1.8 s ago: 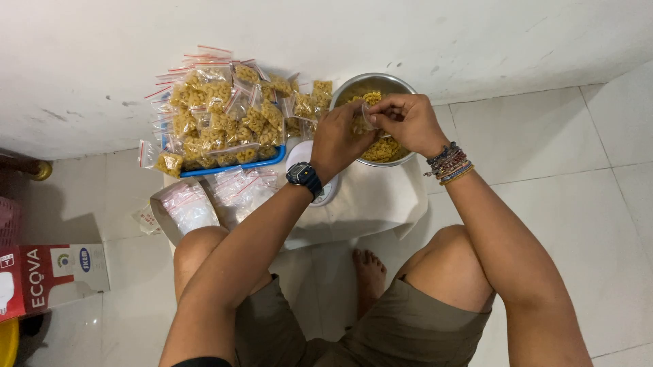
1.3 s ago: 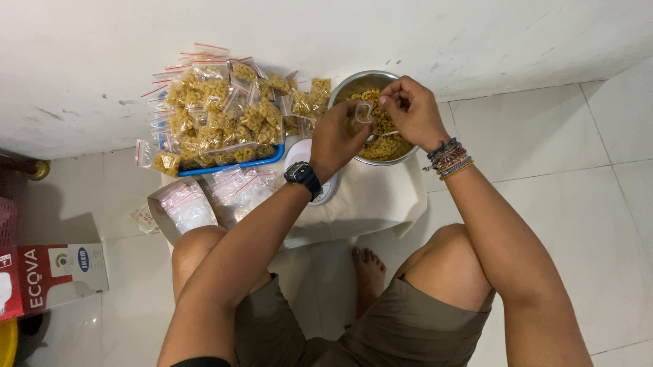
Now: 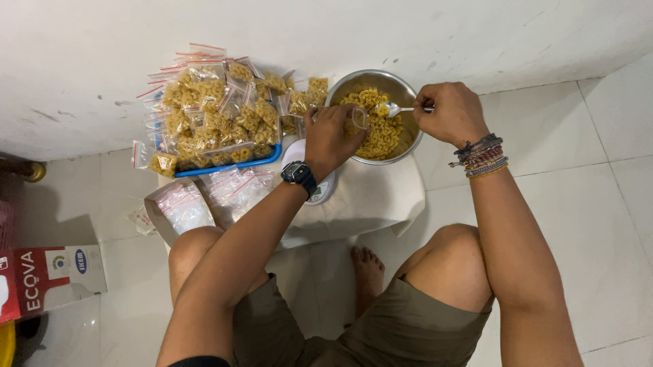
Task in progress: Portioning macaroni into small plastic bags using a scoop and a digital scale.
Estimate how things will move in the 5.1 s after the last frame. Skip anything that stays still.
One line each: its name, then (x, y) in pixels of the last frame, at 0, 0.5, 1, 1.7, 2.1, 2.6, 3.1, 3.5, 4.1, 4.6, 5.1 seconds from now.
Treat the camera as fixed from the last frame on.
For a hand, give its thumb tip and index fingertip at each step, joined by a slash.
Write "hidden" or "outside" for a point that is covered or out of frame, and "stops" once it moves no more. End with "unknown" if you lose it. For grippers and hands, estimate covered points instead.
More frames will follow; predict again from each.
small clear zip bag of macaroni: (356, 121) (362, 124) (357, 116) (336, 106) (331, 114) (312, 136) (315, 154) (312, 157) stops
metal spoon: (402, 109) (391, 113) (396, 108) (399, 138) stops
left hand: (366, 129)/(354, 107) (370, 134)/(357, 111) (367, 124)/(355, 105) (357, 107)/(335, 103) (340, 140)/(325, 116) (320, 156)/(316, 151) (320, 164)/(309, 153) (314, 168)/(302, 151) (309, 152)/(294, 135) (303, 141)/(295, 125) (294, 134)/(297, 123)
right hand: (420, 109)/(419, 108) (405, 113)/(409, 118) (411, 109)/(410, 108) (341, 134)/(344, 100) (328, 138)/(329, 102) (323, 125)/(321, 121) (318, 134)/(317, 134) (316, 133)/(310, 133) (317, 133)/(315, 131) (314, 131)/(316, 126) (326, 118)/(320, 106)

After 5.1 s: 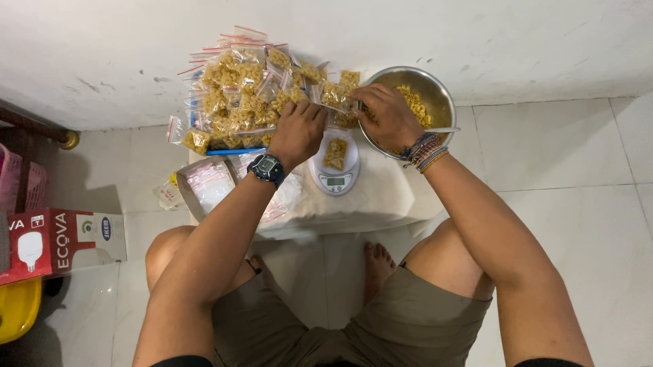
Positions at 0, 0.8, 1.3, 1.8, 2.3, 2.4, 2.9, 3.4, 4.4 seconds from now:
small clear zip bag of macaroni: (335, 152) (335, 152) (335, 152) (335, 152) (335, 152) (335, 152) (335, 152) (335, 152) (346, 134)
left hand: (322, 123)/(326, 112) (324, 122)/(329, 115) (325, 125)/(332, 117) (327, 128)/(334, 120) (327, 127)/(332, 123) (326, 127)/(331, 124) (329, 128)/(331, 126) (329, 128)/(329, 126) (345, 133)/(345, 119)
right hand: (356, 110)/(351, 97) (355, 112)/(355, 104) (355, 113)/(356, 106) (357, 112)/(356, 105) (356, 112)/(356, 105) (357, 112)/(357, 105) (357, 110)/(356, 104) (357, 111)/(356, 105) (354, 120)/(355, 121)

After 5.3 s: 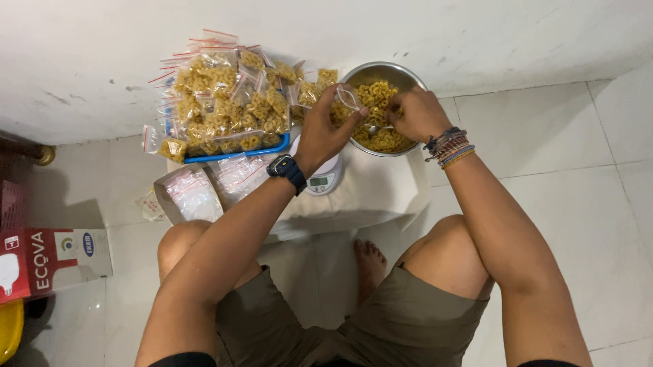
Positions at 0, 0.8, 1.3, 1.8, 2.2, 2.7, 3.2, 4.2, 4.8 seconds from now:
small clear zip bag of macaroni: (344, 106) (350, 108) (350, 109) (351, 109) (348, 110) (351, 112) (351, 107) (342, 113) (327, 136)
metal spoon: (387, 127) (387, 128) (391, 122) (396, 124) (398, 116) (390, 103) (380, 94) (376, 128) (397, 123)
left hand: (366, 112)/(350, 86) (368, 114)/(358, 95) (365, 118)/(352, 90) (365, 119)/(350, 86) (359, 118)/(347, 85) (362, 121)/(351, 93) (369, 112)/(361, 88) (355, 135)/(347, 119) (333, 149)/(324, 145)
right hand: (391, 113)/(392, 111) (400, 131)/(395, 129) (402, 122)/(401, 120) (409, 122)/(411, 123) (410, 117)/(414, 115) (403, 105)/(404, 105) (393, 95)/(392, 93) (375, 95)/(369, 101) (332, 123)/(331, 120)

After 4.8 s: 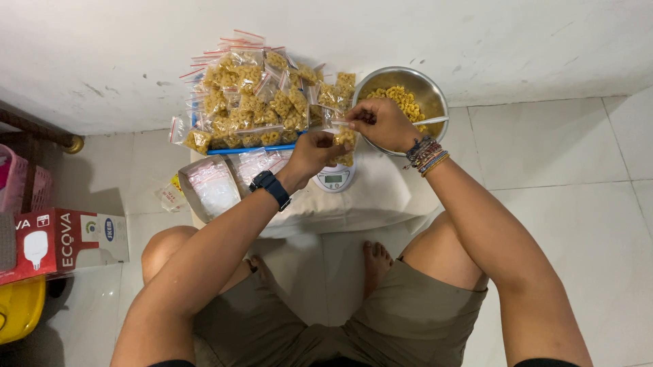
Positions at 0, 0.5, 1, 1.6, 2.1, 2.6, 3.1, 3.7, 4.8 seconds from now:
small clear zip bag of macaroni: (345, 137) (338, 149) (334, 150) (334, 151) (334, 151) (334, 151) (334, 151) (334, 151) (347, 124)
left hand: (350, 149)/(341, 145) (335, 151)/(327, 145) (334, 153)/(322, 145) (326, 134)/(321, 125) (324, 129)/(326, 117) (323, 132)/(326, 121) (323, 129)/(328, 122) (325, 132)/(337, 117) (335, 122)/(345, 114)
right hand: (351, 123)/(349, 120) (340, 125)/(341, 130) (338, 125)/(336, 126) (344, 131)/(338, 124) (341, 114)/(337, 104) (360, 109)/(356, 96) (360, 112)/(357, 98) (361, 112)/(358, 97) (351, 125)/(350, 123)

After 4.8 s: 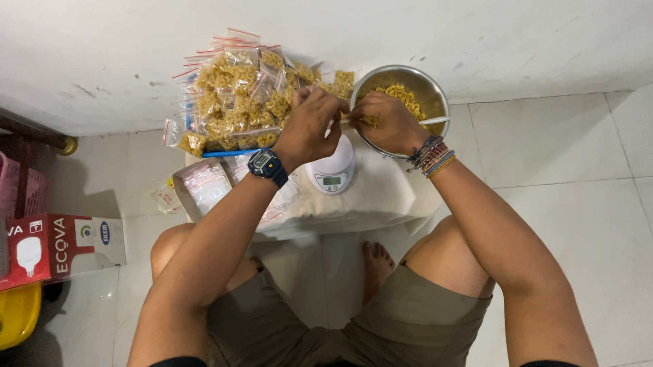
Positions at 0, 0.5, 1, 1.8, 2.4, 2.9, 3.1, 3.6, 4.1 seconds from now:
left hand: (335, 121)/(345, 113) (355, 120)/(360, 112) (355, 120)/(361, 115) (366, 127)/(366, 123) (362, 123)/(368, 126) (360, 122)/(368, 115) stops
right hand: (351, 124)/(350, 121) (362, 108)/(360, 105) (361, 111)/(361, 109) (356, 117)/(357, 115) (355, 116)/(356, 114) (359, 110)/(359, 109) (362, 109)/(362, 108) (369, 119)/(370, 108) (366, 115)/(369, 113)

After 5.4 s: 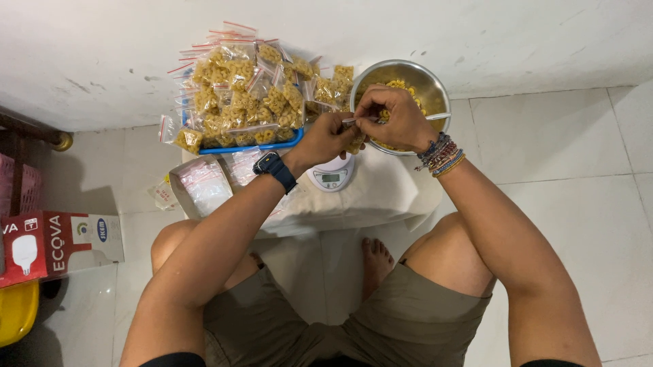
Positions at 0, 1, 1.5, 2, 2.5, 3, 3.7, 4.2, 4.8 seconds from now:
small clear zip bag of macaroni: (354, 137) (357, 143) (355, 138) (355, 124) (357, 113) (335, 87) (335, 88) (318, 87) (318, 87)
left hand: (360, 124)/(362, 135) (360, 137)/(362, 142) (361, 132)/(367, 137) (354, 118)/(355, 113) (347, 105)/(348, 102) (325, 75)/(324, 71) (318, 83)/(321, 77) (287, 130)/(285, 126) (273, 159)/(271, 151)
right hand: (358, 123)/(361, 119) (349, 124)/(352, 125) (359, 121)/(361, 119) (364, 114)/(366, 118) (372, 104)/(374, 105) (396, 93)/(398, 95) (393, 106)/(395, 105) (380, 110)/(380, 108) (377, 113)/(379, 110)

